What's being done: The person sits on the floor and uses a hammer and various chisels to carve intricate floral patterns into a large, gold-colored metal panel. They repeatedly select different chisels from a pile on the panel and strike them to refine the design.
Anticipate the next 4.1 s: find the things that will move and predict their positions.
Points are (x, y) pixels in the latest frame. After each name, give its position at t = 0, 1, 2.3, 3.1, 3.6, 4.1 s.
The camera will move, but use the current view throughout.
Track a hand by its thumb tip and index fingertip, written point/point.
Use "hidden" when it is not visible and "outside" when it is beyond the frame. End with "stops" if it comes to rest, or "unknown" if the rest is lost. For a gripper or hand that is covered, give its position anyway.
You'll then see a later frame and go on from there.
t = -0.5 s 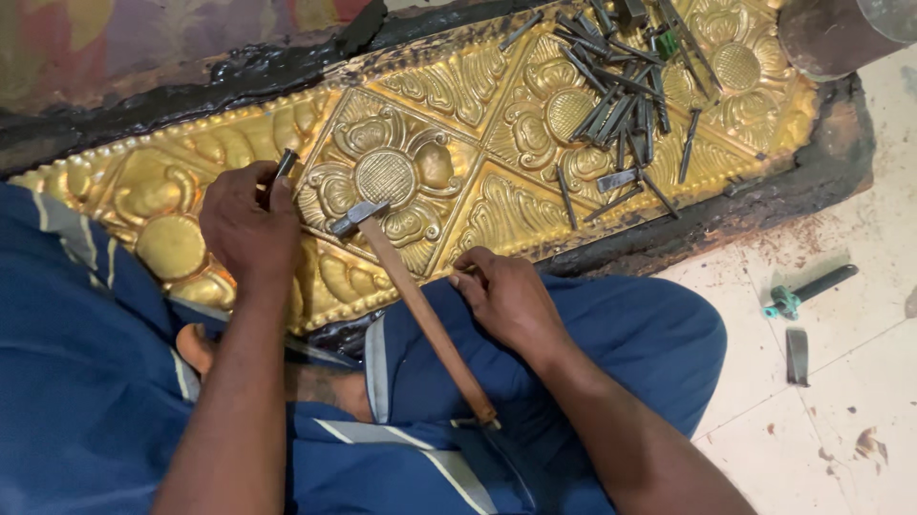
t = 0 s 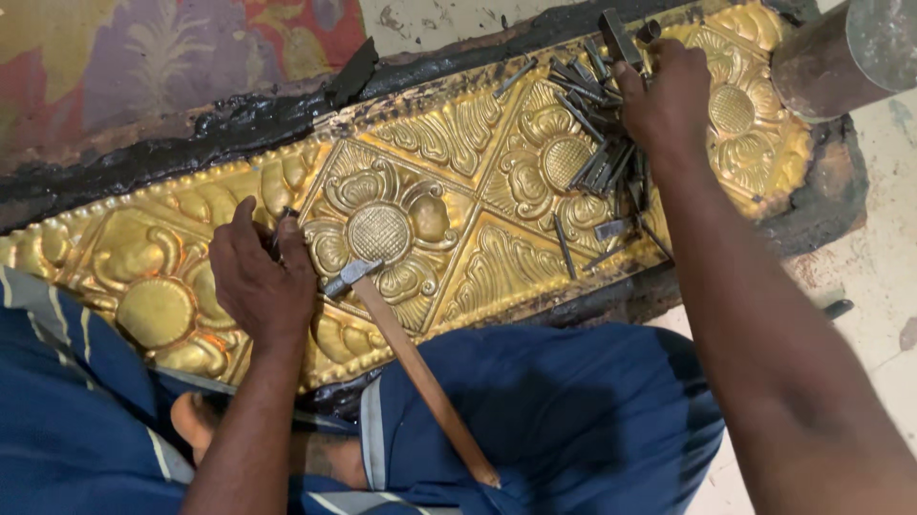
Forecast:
wooden-handled hammer: (415, 368) (415, 368) (439, 393) (663, 265) (516, 205) (672, 131)
short slim dark chisel: (284, 229) (281, 232) (281, 256) stops
thick flat steel chisel: (620, 42) hidden (277, 347) (430, 190) (416, 178) (409, 185)
left hand: (289, 222)/(252, 199) (295, 221)/(248, 194) (305, 322)/(285, 283) (448, 184)/(430, 173) (439, 187)/(422, 160) (433, 189)/(413, 162)
right hand: (625, 70)/(655, 54) (578, 22)/(605, 40) (432, 451)/(439, 388) (667, 349)/(675, 288) (595, 255)/(610, 253) (698, 238)/(698, 257)

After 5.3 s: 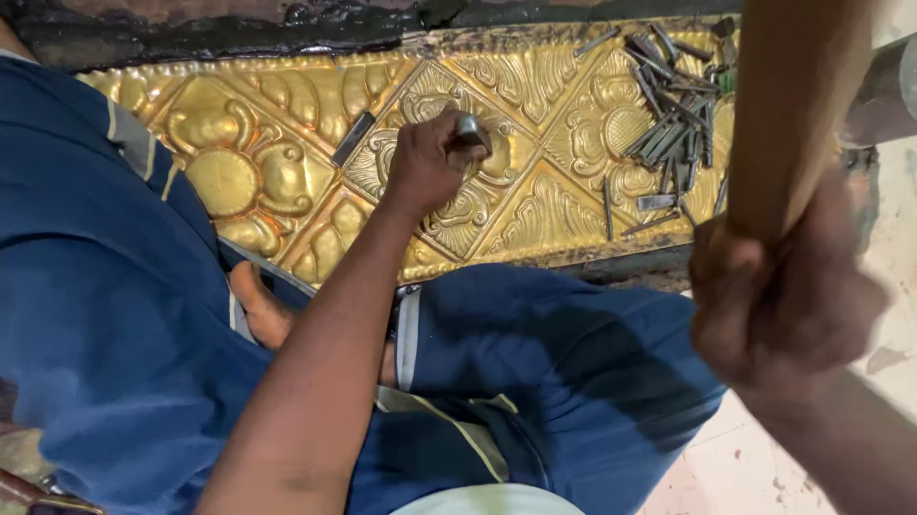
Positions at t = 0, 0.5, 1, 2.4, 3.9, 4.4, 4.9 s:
wooden-handled hammer: (788, 114) (573, 182) (674, 143) (713, 303) (790, 207) (671, 237) (702, 240)
thick flat steel chisel: (470, 139) (463, 144) (461, 148) (492, 192) (525, 113) (537, 126) (532, 144)
left hand: (473, 145)/(473, 124) (479, 151)/(476, 124) (474, 161)/(477, 140) (482, 190)/(497, 177) (518, 141)/(512, 116) (517, 148)/(522, 126) (508, 154)/(515, 140)
right hand: (695, 209)/(720, 126) (641, 267)/(633, 205) (701, 252)/(740, 214) (666, 281)/(670, 266) (692, 267)/(674, 245) (603, 272)/(620, 233) (650, 308)/(657, 282)

